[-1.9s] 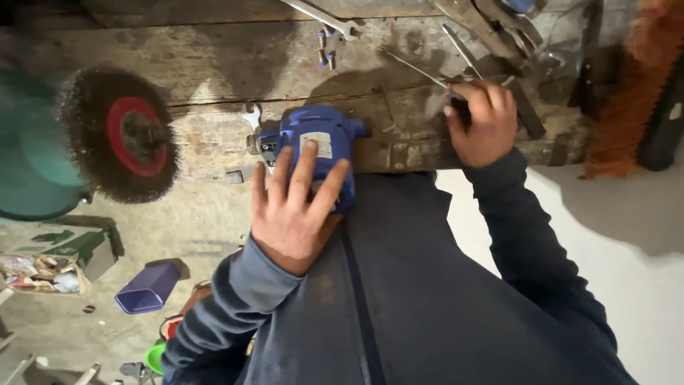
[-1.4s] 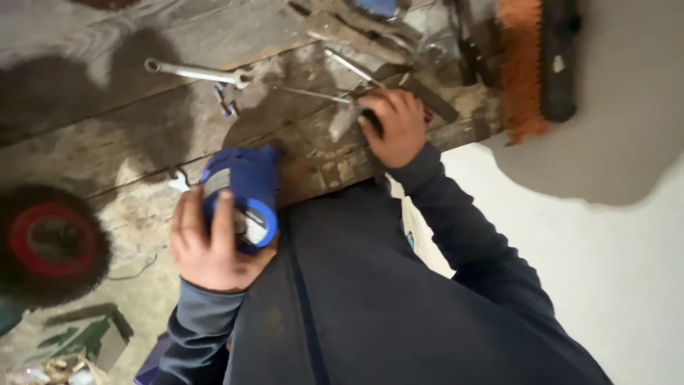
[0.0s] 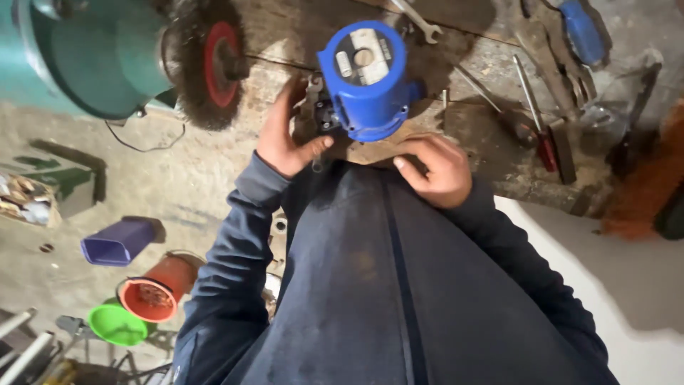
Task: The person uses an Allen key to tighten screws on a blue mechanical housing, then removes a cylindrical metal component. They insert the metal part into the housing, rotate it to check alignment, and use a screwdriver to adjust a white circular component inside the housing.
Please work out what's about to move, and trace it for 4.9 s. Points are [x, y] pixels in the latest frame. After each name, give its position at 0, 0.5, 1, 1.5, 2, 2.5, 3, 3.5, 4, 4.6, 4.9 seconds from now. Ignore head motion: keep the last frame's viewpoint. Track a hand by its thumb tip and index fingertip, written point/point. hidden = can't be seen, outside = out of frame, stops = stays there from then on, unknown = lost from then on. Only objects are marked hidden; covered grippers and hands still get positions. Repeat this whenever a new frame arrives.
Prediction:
blue motor housing with white inner ring: [364, 71] [358, 64] [360, 61] [379, 110] [403, 142] [400, 145] [485, 193] [496, 228] [477, 211] [446, 194] [439, 196]
blue pump body with steel cylinder: [358, 121] [345, 120] [346, 116] [342, 103] [368, 117] [369, 114] [386, 123] [374, 123] [364, 115] [386, 110] [386, 110]
left hand: [333, 144]/[292, 73] [324, 137]/[304, 92] [322, 133]/[300, 88] [317, 140]/[312, 91] [340, 161]/[344, 114] [338, 157]/[337, 128] [337, 156]/[338, 125] [334, 157]/[334, 123] [329, 150]/[327, 121] [442, 234]/[457, 207] [443, 232]/[449, 215]
right hand: [397, 162]/[401, 153] [325, 111]/[327, 28] [327, 88]/[324, 22] [359, 137]/[371, 73] [387, 178]/[413, 134] [406, 178]/[398, 135] [454, 227]/[523, 172] [580, 241]/[603, 186] [533, 205]/[531, 158] [509, 176]/[458, 153] [510, 175]/[450, 155]

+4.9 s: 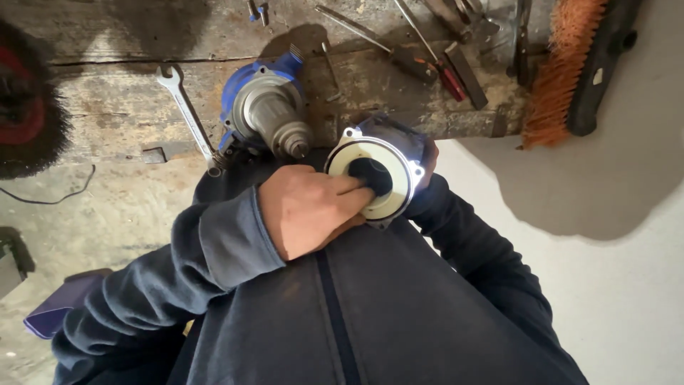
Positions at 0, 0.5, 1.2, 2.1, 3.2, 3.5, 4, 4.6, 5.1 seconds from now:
blue motor housing with white inner ring: [377, 171] [365, 161] [389, 140] [410, 182] [492, 279] [476, 249] [446, 232] [425, 214] [412, 208]
blue pump body with steel cylinder: [265, 109] [265, 109] [265, 109] [265, 109] [276, 103] [256, 97] outside [140, 3] [134, 9]
left hand: [361, 224]/[363, 203] [348, 217]/[366, 190] [349, 208]/[366, 174] [349, 218]/[363, 203] [303, 140]/[302, 104] [275, 122]/[246, 66] outside [172, 9]/outside [167, 12]/outside
right hand: [430, 131]/[369, 128] [425, 126]/[362, 123] [428, 128]/[379, 105] [423, 151]/[368, 144] [505, 212]/[402, 238] [494, 210]/[413, 197] [496, 191]/[393, 175] [484, 175]/[381, 160] [473, 157]/[374, 141]

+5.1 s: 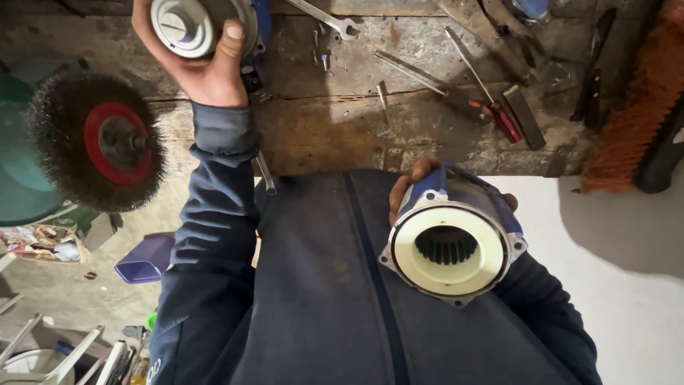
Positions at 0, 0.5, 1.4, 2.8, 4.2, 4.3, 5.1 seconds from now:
blue motor housing with white inner ring: [452, 237] [443, 230] [404, 169] hidden hidden hidden hidden
blue pump body with steel cylinder: [208, 28] [222, 36] [211, 60] [303, 193] [322, 220] [324, 221] [319, 209]
left hand: [236, 33]/[150, 0] [248, 48]/[165, 1] [198, 91]/[126, 36] [244, 260]/[212, 175] [278, 304]/[239, 225] [280, 301]/[242, 223] [273, 274]/[237, 189]
right hand: [524, 193]/[420, 167] [509, 196]/[411, 169] [477, 166]/[429, 135] [377, 264]/[409, 83] [368, 269]/[392, 100] [373, 272]/[399, 100] [360, 267]/[402, 103]

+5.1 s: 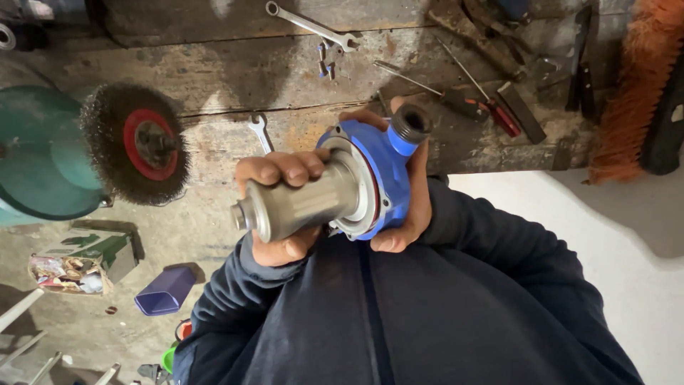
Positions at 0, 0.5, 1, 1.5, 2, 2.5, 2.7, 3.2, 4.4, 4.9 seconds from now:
blue pump body with steel cylinder: [340, 186] [338, 181] [377, 162] [408, 187] [437, 194] [393, 216] [403, 222] [417, 223] [423, 215] [426, 209]
left hand: [302, 250]/[270, 178] [295, 232]/[272, 164] [353, 200]/[343, 120] [312, 201]/[316, 169] [312, 240]/[330, 177] [378, 263]/[387, 196] [379, 260]/[389, 197] [376, 255]/[391, 192] [383, 251]/[388, 187] [387, 271]/[393, 197]
right hand: [378, 246]/[405, 101] [382, 225]/[402, 96] [426, 140]/[359, 118] [442, 137]/[344, 127] [548, 238]/[485, 103] [418, 267]/[416, 157] [426, 281]/[424, 183] [470, 246]/[467, 225] [455, 294]/[500, 196] [471, 275]/[460, 133]

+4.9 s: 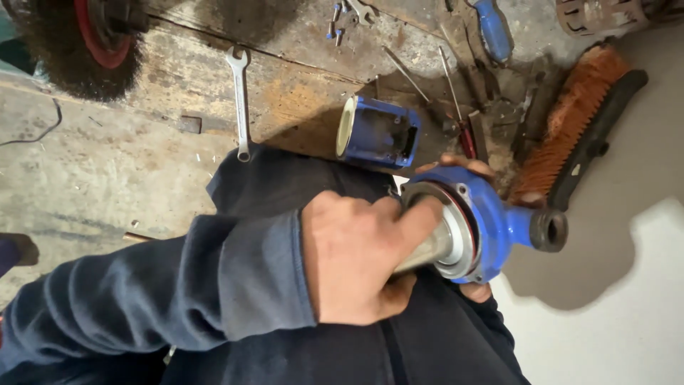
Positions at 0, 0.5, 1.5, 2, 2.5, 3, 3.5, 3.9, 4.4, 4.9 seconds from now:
blue pump body with steel cylinder: [449, 227] [466, 233] [467, 220] [461, 215] [440, 175] [374, 175] [337, 164] [359, 169] [353, 170] [390, 185]
left hand: [401, 286]/[430, 209] [417, 320]/[479, 260] [418, 326]/[478, 249] [420, 322]/[474, 243] [405, 232]/[420, 158] [290, 126]/[324, 116] [244, 111]/[290, 108] [272, 129]/[330, 142] [265, 134]/[323, 140] [354, 253]/[354, 154]
right hand: [473, 295]/[482, 160] [514, 290]/[550, 181] [519, 282]/[545, 164] [513, 268]/[502, 148] [525, 202]/[463, 123] [440, 201]/[441, 128] [416, 186]/[403, 124] [418, 185]/[400, 119] [410, 181]/[393, 122] [354, 195]/[364, 155]

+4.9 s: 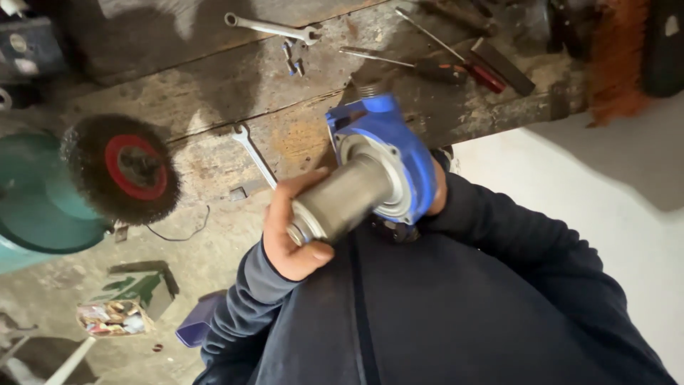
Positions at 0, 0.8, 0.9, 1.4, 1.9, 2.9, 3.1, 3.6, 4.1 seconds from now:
blue pump body with steel cylinder: [369, 180] [354, 195] [351, 195] [280, 188] [284, 215] [325, 250] [324, 251] [288, 247] [298, 232]
left hand: [329, 257]/[316, 171] [367, 261]/[347, 169] [344, 261]/[326, 167] [189, 203]/[231, 152] [220, 192]/[278, 159] [244, 245]/[322, 198] [240, 251]/[323, 205] [211, 227]/[277, 207] [222, 218]/[259, 185]
right hand: [347, 200]/[338, 163] [353, 205]/[339, 143] [362, 203]/[340, 162] [351, 226]/[302, 182] [331, 245]/[308, 195] [366, 240]/[368, 245] [372, 233]/[372, 234] [345, 236]/[338, 181] [339, 245]/[330, 175]

